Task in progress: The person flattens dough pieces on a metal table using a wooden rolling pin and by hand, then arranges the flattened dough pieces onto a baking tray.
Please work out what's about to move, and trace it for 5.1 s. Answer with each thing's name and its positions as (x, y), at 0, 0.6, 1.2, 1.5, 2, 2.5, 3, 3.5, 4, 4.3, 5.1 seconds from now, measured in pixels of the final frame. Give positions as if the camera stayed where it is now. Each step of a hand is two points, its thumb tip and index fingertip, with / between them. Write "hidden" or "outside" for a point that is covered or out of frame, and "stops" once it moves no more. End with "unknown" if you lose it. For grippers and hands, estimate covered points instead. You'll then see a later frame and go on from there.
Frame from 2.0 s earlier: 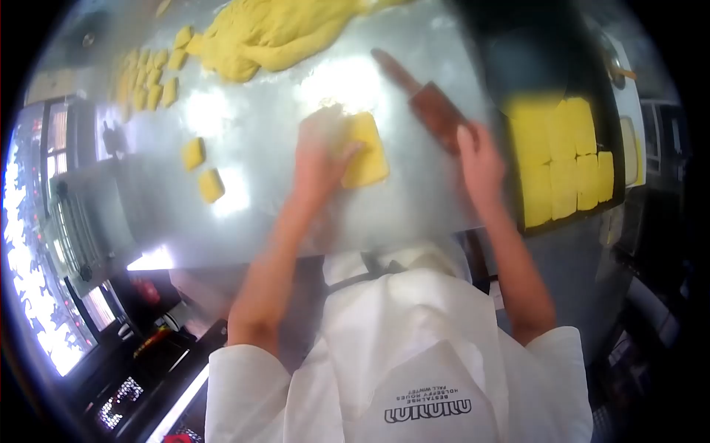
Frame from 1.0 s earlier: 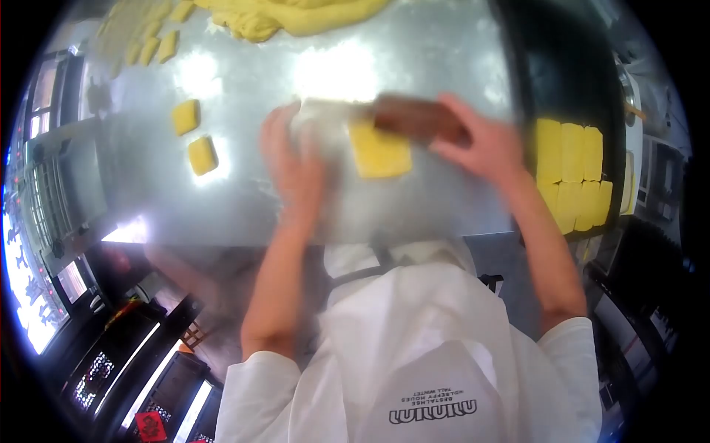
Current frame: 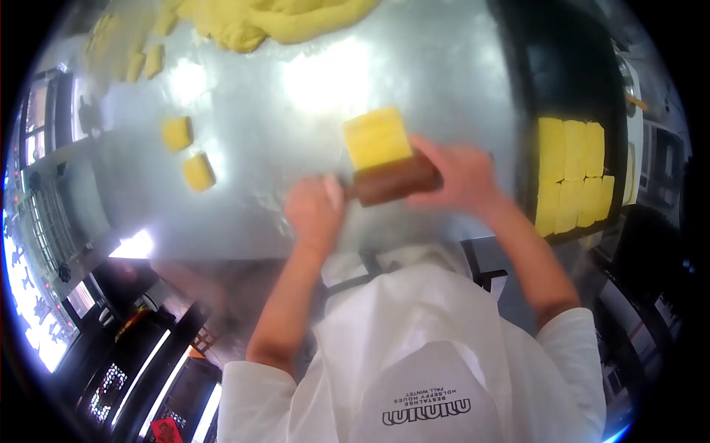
wooden rolling pin: (392, 179) (466, 95) (462, 100) (461, 99) (391, 190) (384, 180) (387, 178) (471, 97) (471, 103) stops
yellow dough piece: (378, 142) (392, 156) (392, 171) (381, 162) stops
left hand: (330, 175)/(325, 188) (368, 138)/(356, 125) (398, 210)/(389, 166) (436, 181)/(400, 124) (317, 181)/(312, 174) (326, 172)/(323, 185) (330, 165)/(326, 167) (432, 206)/(401, 147) (432, 205)/(400, 153) (408, 198)/(385, 155) (355, 144)/(350, 136)
right hand: (412, 190)/(416, 138) (500, 120)/(504, 110) (488, 126)/(497, 111) (485, 127)/(496, 112) (418, 211)/(418, 164) (402, 178)/(411, 132) (411, 177)/(426, 141) (495, 119)/(495, 114) (495, 153)/(511, 128) (436, 178)/(444, 153) (400, 192)/(420, 166)

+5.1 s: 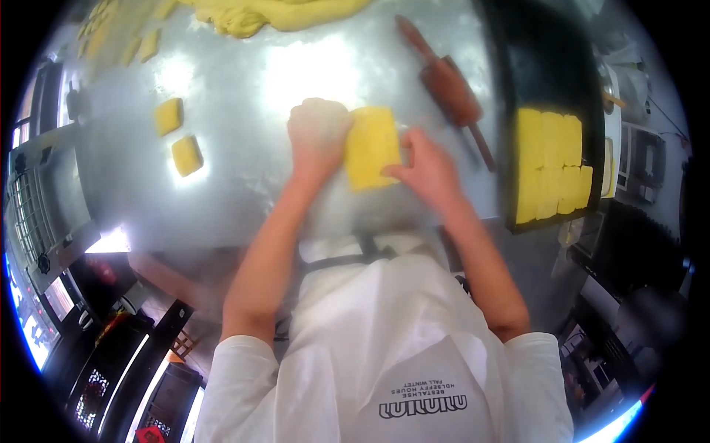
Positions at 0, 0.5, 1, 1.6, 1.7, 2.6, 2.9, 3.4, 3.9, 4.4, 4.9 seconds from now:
yellow dough piece: (371, 147) (373, 148) (373, 147) (372, 149) (372, 148) (370, 152) (395, 161) (542, 175) (574, 146) (572, 138) (572, 140)
left hand: (346, 125)/(341, 117) (343, 120)/(340, 104) (374, 211)/(388, 171) (387, 206)/(392, 158) (388, 208)/(393, 157) (364, 130)/(359, 111) (404, 169)/(401, 155) (574, 167)/(579, 142) (597, 135)/(593, 132) (594, 131)/(589, 124) (598, 132)/(592, 123)
right hand: (388, 173)/(408, 148) (388, 178)/(409, 156) (408, 172)/(412, 168) (413, 161)/(415, 164) (419, 160)/(418, 161) (426, 163)/(415, 158) (454, 169)/(427, 168) (584, 186)/(576, 166) (604, 169)/(599, 165) (598, 162)/(595, 172) (599, 170)/(594, 170)

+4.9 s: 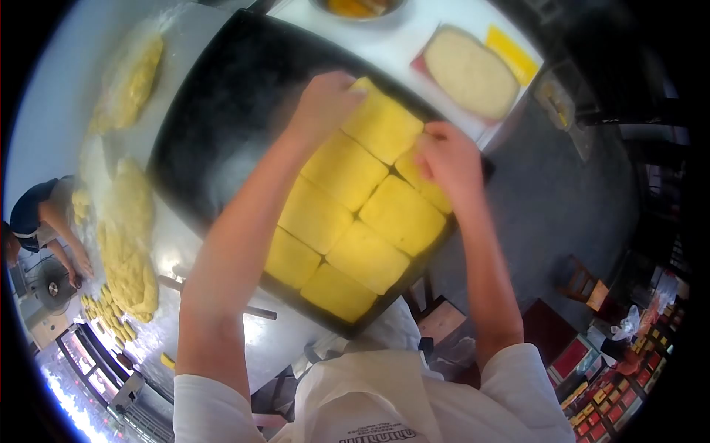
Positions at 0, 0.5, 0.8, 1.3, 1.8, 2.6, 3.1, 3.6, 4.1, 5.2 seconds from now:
left hand: (361, 94)/(354, 88) (369, 163)/(364, 117) (382, 167)/(369, 114) (371, 144)/(364, 105) (250, 322)/(248, 312) (210, 379)/(203, 374) (216, 373)/(203, 364) (215, 372)/(202, 362) (217, 373)/(203, 363) (235, 371)/(209, 365)
right hand: (420, 137)/(423, 137) (395, 178)/(410, 137) (398, 177)/(412, 138) (412, 200)/(415, 172) (275, 267)/(263, 249) (212, 322)/(189, 304) (352, 353)/(352, 342) (390, 360)/(388, 342) (400, 355)/(401, 342) (392, 332)/(390, 323)

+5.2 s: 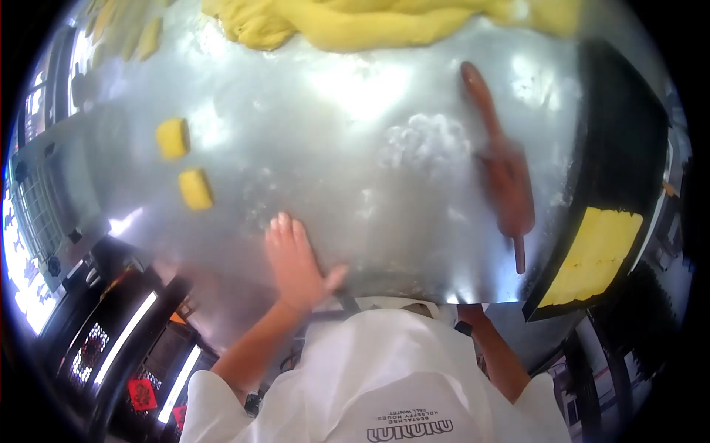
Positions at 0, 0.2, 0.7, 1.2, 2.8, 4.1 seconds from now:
wooden rolling pin: (509, 188) (509, 188) (520, 178) (512, 218) (498, 199) (495, 246)
left hand: (341, 262)/(296, 220) (388, 282)/(346, 226) (472, 244)/(489, 192) (407, 225)/(386, 180) unknown
right hand: (451, 305)/(452, 296) (459, 326)/(458, 317) (505, 214)/(551, 195) (495, 245)/(541, 235) (493, 216)/(536, 196) (477, 269)/(523, 263)

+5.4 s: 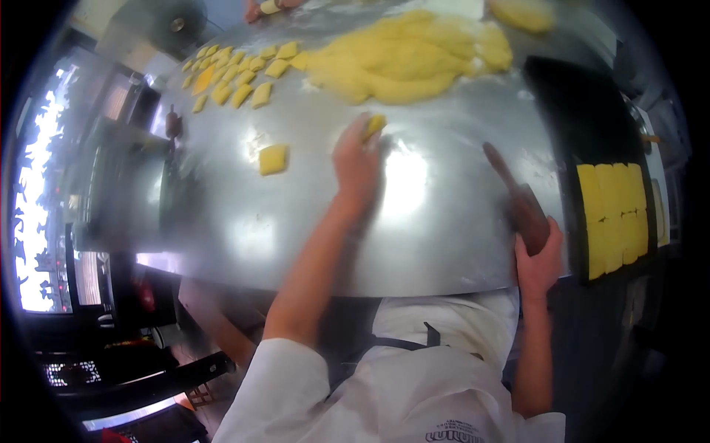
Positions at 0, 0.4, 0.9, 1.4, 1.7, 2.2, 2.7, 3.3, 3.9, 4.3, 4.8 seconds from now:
wooden rolling pin: (529, 219) (530, 220) (528, 216) (528, 217) (525, 219) (484, 226) (441, 231) (494, 202) (529, 212) (523, 215) (466, 238)
yellow dough piece: (373, 126) (439, 199) (436, 221) (429, 226) (426, 228) (434, 231) (434, 231) (434, 231) (431, 234) (437, 231) (438, 232)
left hand: (379, 134)/(366, 114) (439, 225)/(451, 206) (453, 247)/(457, 204) (469, 227)/(451, 185) (484, 245)/(462, 196) (391, 202)/(385, 184) (393, 212)/(380, 228) (414, 194)/(399, 179) (454, 246)/(445, 233) (466, 239)/(440, 199) (381, 220)/(378, 204)
right hand: (522, 238)/(550, 217) (524, 238)/(552, 217) (526, 239)/(552, 218) (523, 240)/(551, 217) (520, 239)/(548, 214) (488, 250)/(506, 211) (452, 239)/(465, 200) (517, 194)/(512, 191) (527, 234)/(551, 215) (522, 237)/(549, 213) (478, 257)/(490, 221)

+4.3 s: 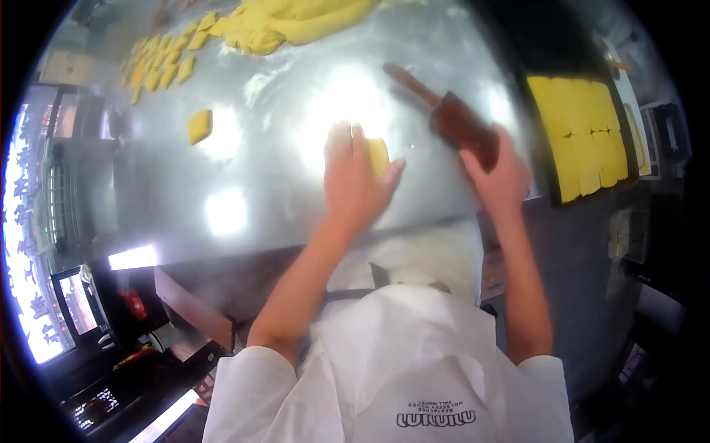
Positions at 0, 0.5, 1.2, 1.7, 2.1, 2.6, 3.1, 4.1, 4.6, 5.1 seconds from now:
wooden rolling pin: (464, 130) (389, 159) (369, 167) (373, 158) (477, 111) (476, 121) (471, 120) (359, 107) (379, 154) (393, 179)
left hand: (397, 163)/(356, 123) (292, 157)/(288, 141) (309, 163)/(307, 176) (312, 144)/(310, 158) (364, 146)/(351, 135) (374, 203)/(381, 166) (405, 196)/(399, 134) (310, 103)/(302, 113) (321, 152)/(317, 167) (333, 175)/(329, 192)
right hand: (467, 154)/(495, 124) (406, 178)/(417, 136) (384, 164)/(392, 130) (391, 145)/(406, 117) (499, 126)/(505, 116) (492, 139)/(507, 124) (482, 140)/(501, 120) (382, 76)/(392, 78) (401, 151)/(408, 121) (411, 185)/(417, 143)

